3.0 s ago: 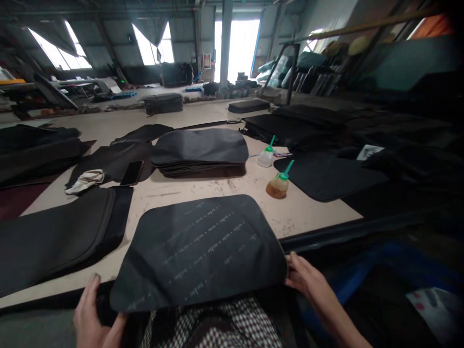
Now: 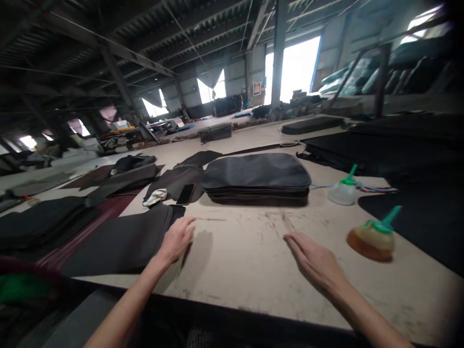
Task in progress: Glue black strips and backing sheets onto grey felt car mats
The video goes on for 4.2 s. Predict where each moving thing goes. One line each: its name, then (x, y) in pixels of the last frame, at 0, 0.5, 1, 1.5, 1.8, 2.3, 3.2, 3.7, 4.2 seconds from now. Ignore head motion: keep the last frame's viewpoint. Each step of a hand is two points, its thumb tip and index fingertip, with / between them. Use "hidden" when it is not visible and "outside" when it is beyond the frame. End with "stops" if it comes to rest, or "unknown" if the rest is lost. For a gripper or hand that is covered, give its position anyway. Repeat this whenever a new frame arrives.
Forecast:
black backing sheet: (117, 245) (106, 245) (89, 248) (175, 212) (269, 287) (266, 268) (250, 272) (247, 267) hidden
amber glue bottle with green nozzle: (372, 240) (372, 240) (372, 240) (372, 240) (372, 240) (372, 240) (306, 237) (213, 259) (203, 259)
left hand: (193, 229)/(196, 222) (156, 236)/(151, 230) (132, 218)/(132, 219) (135, 199)/(142, 188) (195, 250)/(192, 243) (249, 291)/(253, 260) (250, 289)/(247, 257) (253, 288)/(245, 252) unknown
right hand: (291, 242)/(285, 241) (289, 243)/(285, 239) (293, 244)/(286, 236) (305, 247)/(281, 245) (342, 277)/(345, 256) (370, 261)/(407, 253) (304, 245)/(304, 220) (213, 268)/(218, 244) (202, 266)/(204, 247)

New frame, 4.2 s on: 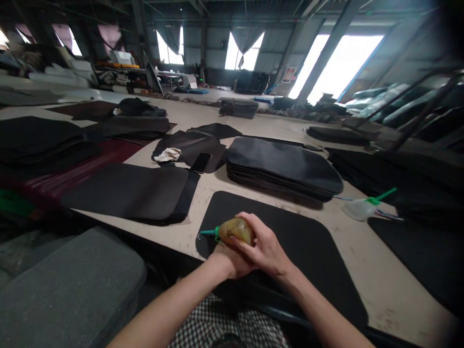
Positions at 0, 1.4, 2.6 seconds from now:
amber glue bottle with green nozzle: (236, 232) (381, 250) outside
right hand: (233, 238)/(236, 220) (374, 250)/(390, 242) outside

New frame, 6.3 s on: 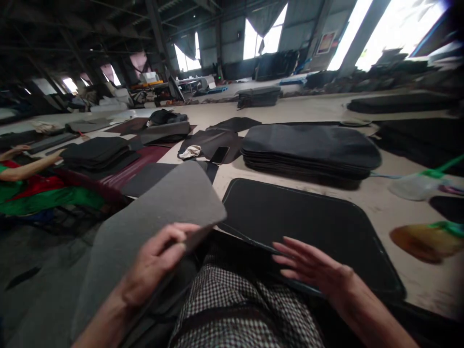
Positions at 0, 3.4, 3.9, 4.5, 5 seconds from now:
grey felt mat: (145, 237) (267, 216) (291, 223) (293, 225) (291, 221)
right hand: (340, 260)/(290, 242) (395, 265)/(405, 245) (387, 261)/(397, 244) (380, 264)/(373, 254) (380, 264)/(366, 250)

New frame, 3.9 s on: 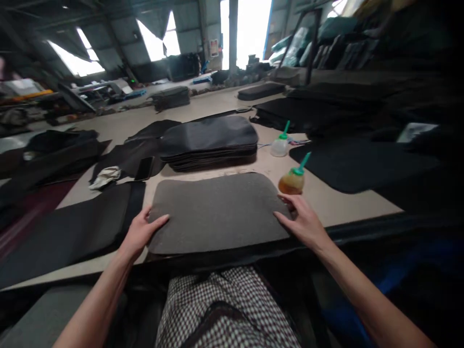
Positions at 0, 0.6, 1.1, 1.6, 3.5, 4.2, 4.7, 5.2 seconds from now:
amber glue bottle with green nozzle: (291, 183) (291, 183) (291, 183) (291, 183) (301, 182) (320, 180) hidden hidden
left hand: (168, 216)/(161, 206) (166, 226)/(161, 210) (165, 227)/(155, 205) (181, 210)/(178, 194) (185, 200)/(180, 188) stops
right hand: (277, 212)/(278, 196) (274, 216)/(271, 209) (275, 215)/(267, 208) (254, 199)/(250, 195) (298, 186)/(305, 178) (317, 182)/(327, 174) unknown

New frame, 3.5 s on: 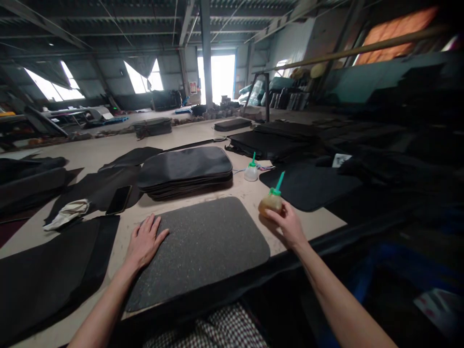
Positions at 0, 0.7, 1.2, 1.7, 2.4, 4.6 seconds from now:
amber glue bottle with green nozzle: (271, 206) (285, 203) hidden hidden (273, 210) (267, 211)
right hand: (268, 211)/(273, 202) (283, 206)/(289, 198) unknown

